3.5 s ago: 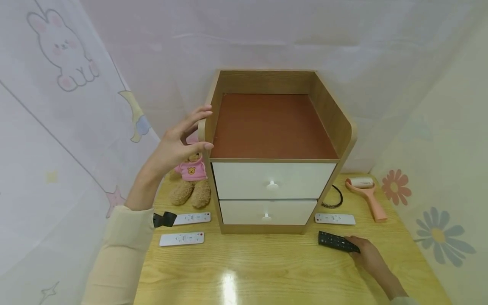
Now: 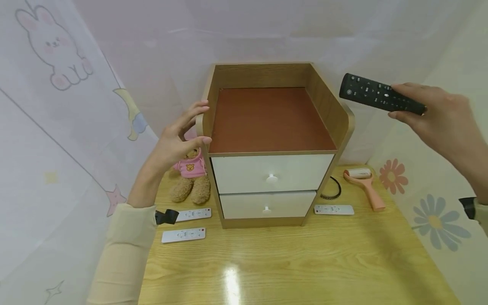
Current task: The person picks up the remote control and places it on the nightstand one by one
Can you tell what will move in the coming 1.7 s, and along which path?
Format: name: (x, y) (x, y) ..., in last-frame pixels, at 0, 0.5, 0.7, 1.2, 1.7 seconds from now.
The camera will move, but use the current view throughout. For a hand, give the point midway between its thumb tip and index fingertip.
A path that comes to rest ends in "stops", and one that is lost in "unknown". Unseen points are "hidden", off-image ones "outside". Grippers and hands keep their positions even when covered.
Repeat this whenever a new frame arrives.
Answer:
black remote control: (382, 95) (356, 88) (346, 86) (321, 82) (305, 83)
right hand: (388, 102) (362, 92) (352, 90) (328, 84) (314, 83)

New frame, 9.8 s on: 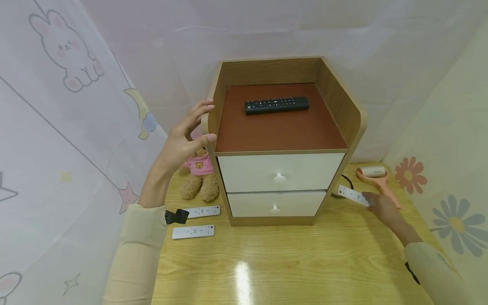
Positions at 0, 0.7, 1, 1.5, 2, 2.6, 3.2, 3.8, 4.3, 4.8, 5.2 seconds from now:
white remote control: (356, 197) (371, 171) (371, 166) (378, 155) (389, 142) (397, 125) (398, 108) (395, 88) (389, 76) (372, 74) (355, 74)
right hand: (359, 201) (373, 177) (374, 171) (379, 161) (390, 150) (401, 134) (402, 118) (402, 98) (397, 85) (380, 82) (365, 82)

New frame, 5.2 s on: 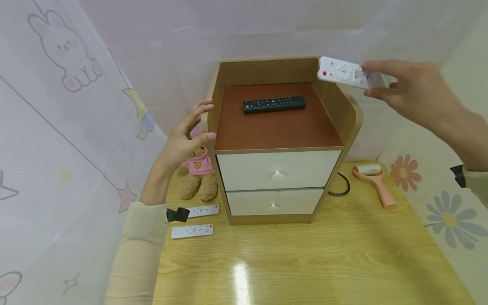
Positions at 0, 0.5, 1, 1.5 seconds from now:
white remote control: (351, 74) (332, 82) (321, 82) (308, 88)
right hand: (360, 81) (340, 87) (329, 87) (317, 90)

